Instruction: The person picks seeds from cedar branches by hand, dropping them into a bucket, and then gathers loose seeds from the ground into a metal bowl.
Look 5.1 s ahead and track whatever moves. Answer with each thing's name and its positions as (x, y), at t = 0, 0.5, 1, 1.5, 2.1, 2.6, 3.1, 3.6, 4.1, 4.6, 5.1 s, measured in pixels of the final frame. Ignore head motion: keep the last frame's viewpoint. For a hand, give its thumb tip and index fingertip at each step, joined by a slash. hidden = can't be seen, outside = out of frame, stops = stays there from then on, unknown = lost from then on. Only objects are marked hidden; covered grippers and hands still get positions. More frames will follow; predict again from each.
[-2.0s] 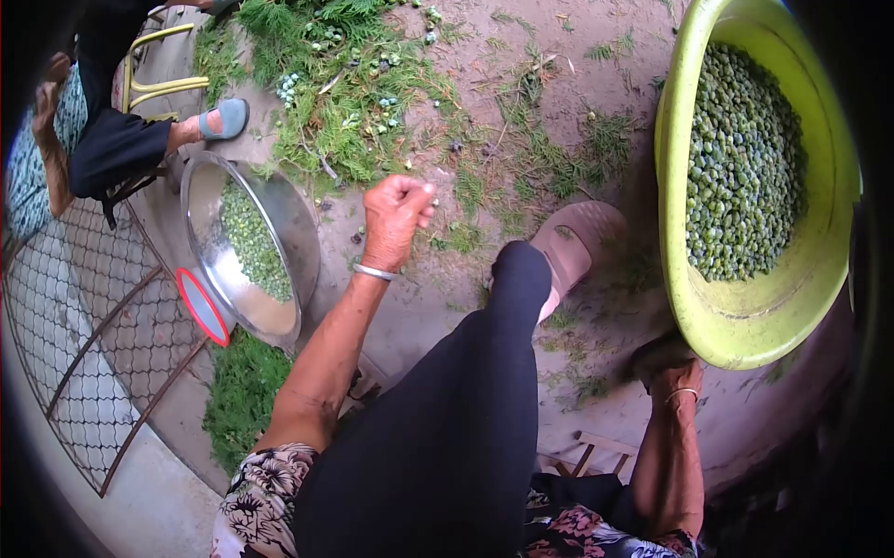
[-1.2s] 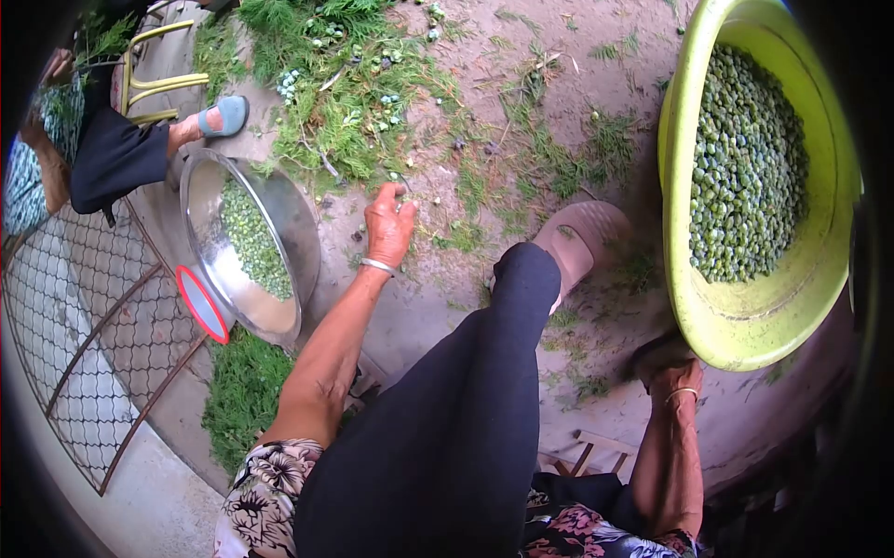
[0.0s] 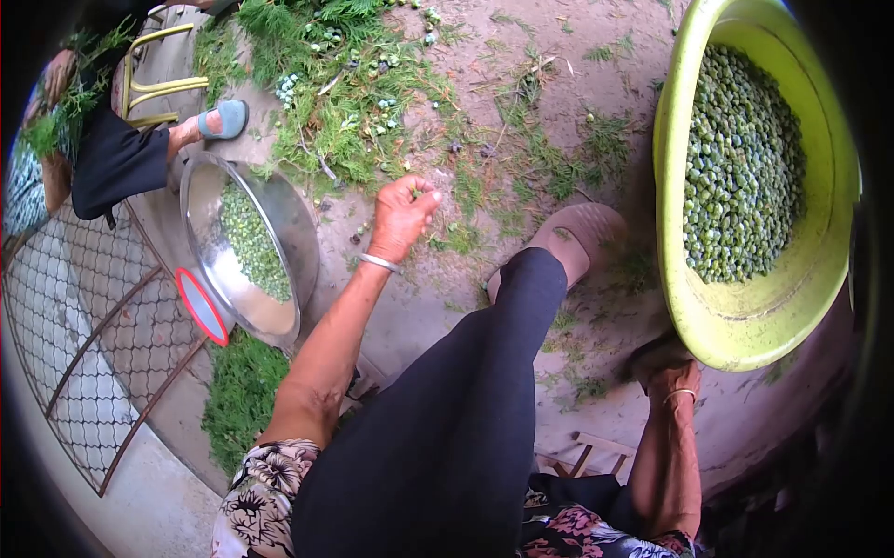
handful of green cedar seeds: hidden hidden hidden hidden hidden hidden hidden (374, 223) (378, 227) (441, 176) hidden
left hand: (443, 195)/(437, 191) (406, 173)/(400, 173) (419, 167)/(412, 157) (673, 270)/(669, 108) (416, 169)/(414, 168) (451, 230)/(445, 221) (342, 236)/(340, 233) (394, 229)/(377, 216) (381, 212)/(380, 204) (428, 157)/(451, 155) (405, 171)/(406, 171)

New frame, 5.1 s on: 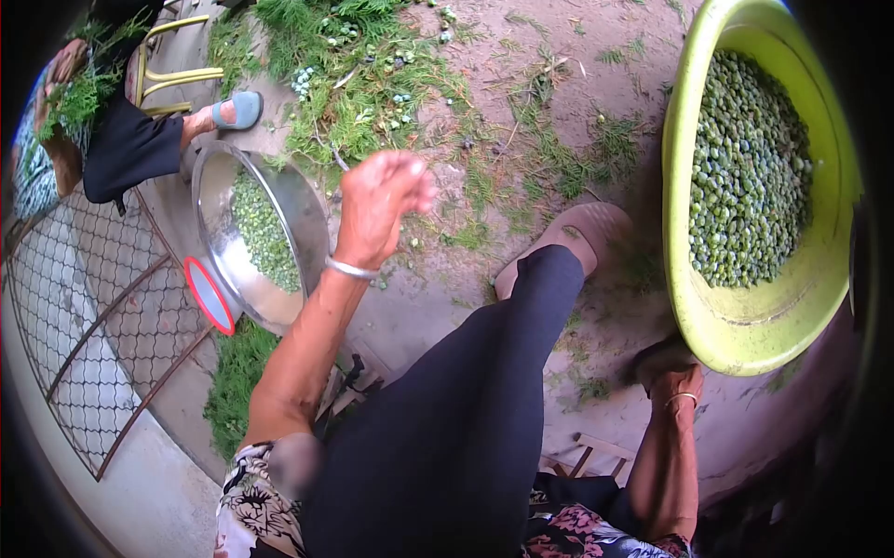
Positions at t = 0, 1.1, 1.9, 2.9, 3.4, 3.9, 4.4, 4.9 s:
handful of green cedar seeds: hidden hidden (404, 241) (732, 167) hidden hidden hidden hidden
left hand: (419, 163)/(420, 164) (375, 280)/(369, 274) (412, 244)/(406, 234) (684, 198)/(685, 121) (364, 250)/(363, 248) (368, 262)/(363, 261) (413, 269)/(409, 262) (406, 225)/(411, 223)
right hand: (679, 371)/(685, 359) (675, 376)/(685, 365) (661, 376)/(685, 366) (670, 370)/(684, 365) stops

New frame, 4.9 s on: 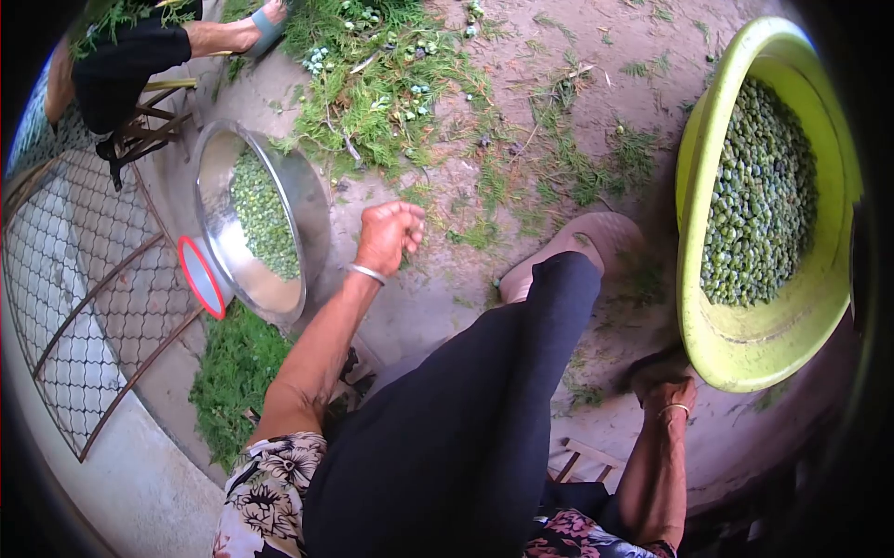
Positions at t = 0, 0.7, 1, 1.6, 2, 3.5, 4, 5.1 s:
handful of green cedar seeds: hidden hidden hidden hidden hidden (426, 182) (808, 241) hidden
left hand: (415, 220)/(420, 217) (457, 161)/(434, 140) (341, 189)/(324, 189) (339, 180)/(332, 180) (346, 168)/(348, 164) (418, 160)/(429, 173) (719, 269)/(691, 108) (467, 112)/(458, 112)

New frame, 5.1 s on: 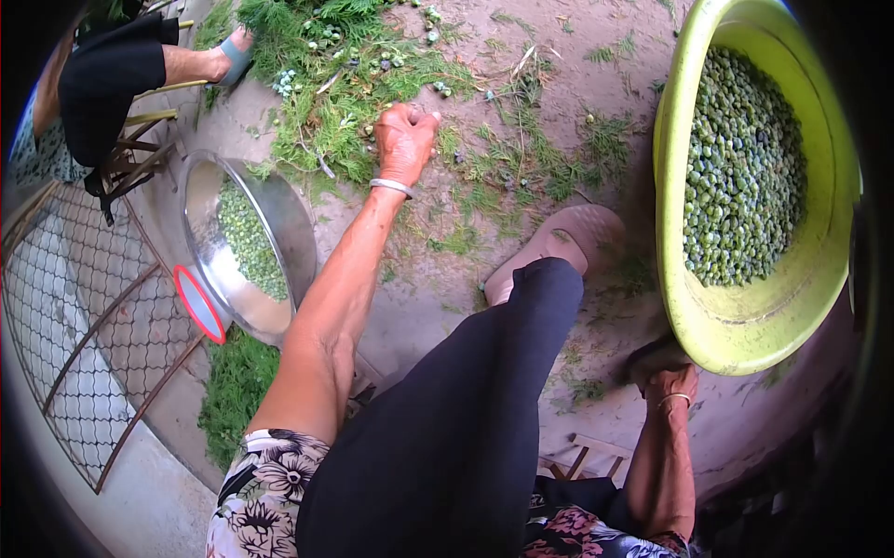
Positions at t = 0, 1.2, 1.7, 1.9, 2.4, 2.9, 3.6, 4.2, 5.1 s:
cedar branch with forked brown stem: (330, 126) (330, 126) (330, 126) (330, 126) (330, 126) (330, 126) (330, 126) (330, 126) (178, 148)
left hand: (433, 119)/(425, 121) (494, 100)/(484, 99) (621, 133)/(631, 86) (466, 131)/(422, 86) (440, 179)/(423, 152) (406, 159)/(398, 143) (416, 151)/(409, 141) (374, 158)/(397, 168) (201, 367)/(252, 371)
right hand: (666, 374)/(678, 367) (667, 374)/(679, 368) (664, 375)/(676, 368) (663, 374)/(677, 366) (665, 373)/(678, 363) (666, 374)/(678, 366) (661, 372)/(678, 367) (665, 374)/(680, 366) (661, 490)/(686, 473)

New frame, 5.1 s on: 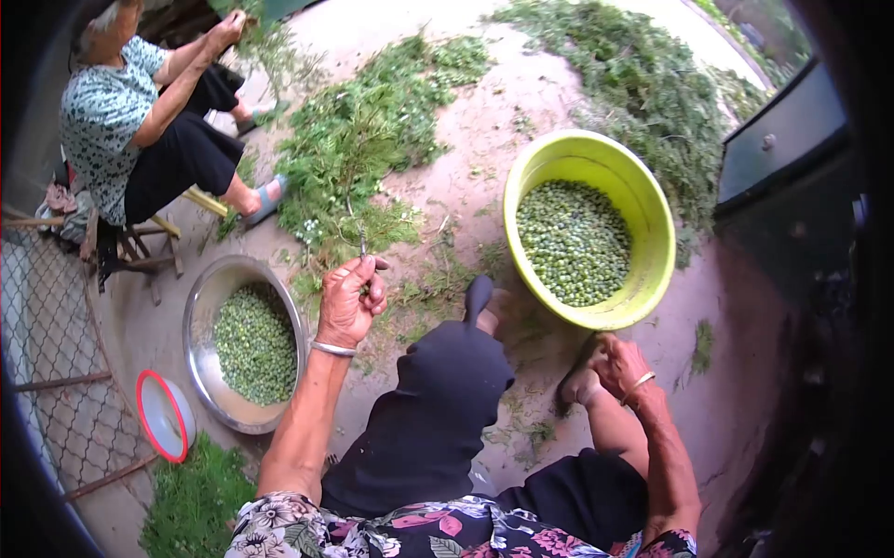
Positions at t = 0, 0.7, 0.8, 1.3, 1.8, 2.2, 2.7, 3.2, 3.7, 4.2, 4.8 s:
cedar branch with forked brown stem: (356, 202) (667, 217) (664, 213) (664, 284) (655, 244) (649, 249) (676, 239) (622, 296) (584, 356) (581, 341) (608, 307)
left hand: (366, 256)/(381, 266) (620, 330)/(612, 346) (615, 326)/(609, 343) (637, 373)/(635, 364) (649, 309)/(637, 313) (639, 342)/(635, 328) (582, 259)/(585, 272) (533, 220)/(541, 229) (637, 320)/(626, 318) (622, 296)/(619, 304) (649, 156)/(592, 130)
right hand: (594, 362)/(603, 349) (684, 295)/(644, 298) (665, 298)/(648, 292) (654, 314)/(660, 299) (673, 342)/(682, 308) (666, 353)/(673, 323) (687, 357)/(694, 332) (679, 379)/(671, 375) (663, 410)/(654, 404) (664, 402)/(656, 399) (685, 387)/(671, 386)

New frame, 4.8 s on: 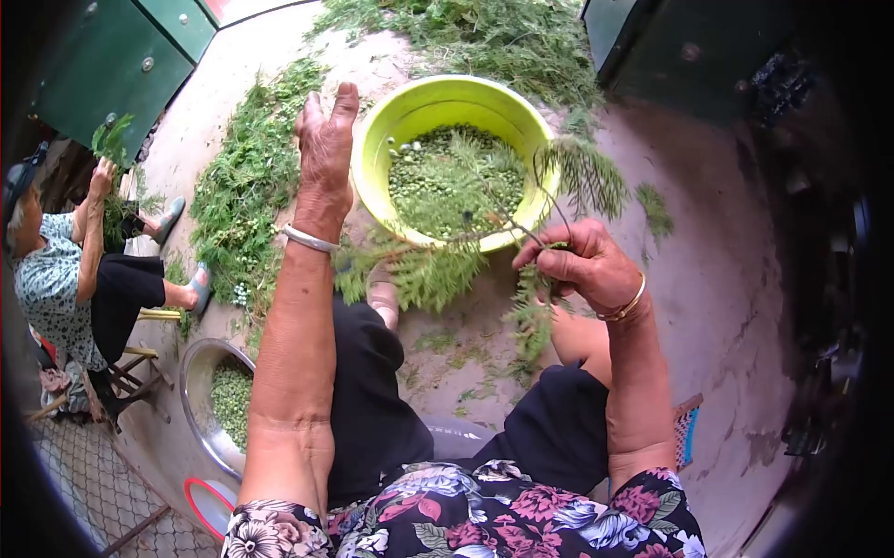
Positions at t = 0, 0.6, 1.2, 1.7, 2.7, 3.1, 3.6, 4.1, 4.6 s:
cedar branch with forked brown stem: (482, 223) (491, 137) (487, 62) (474, 172) (474, 172) (406, 184) hidden hidden hidden
left hand: (338, 86)/(327, 95) (522, 235)/(523, 239) (436, 46)/(439, 68) (335, 176)/(336, 183) (465, 155)/(460, 159) (436, 125)/(432, 120) (321, 227)/(322, 231) (278, 314)/(266, 317) (268, 321)/(264, 322)
right hand: (539, 260)/(526, 266) (523, 192)/(508, 188) (481, 331)/(479, 302) (481, 215)/(494, 193) (472, 300)/(461, 292) (466, 367)/(460, 365) (460, 348)/(456, 326) (435, 331)/(423, 294) (426, 326)/(411, 290)

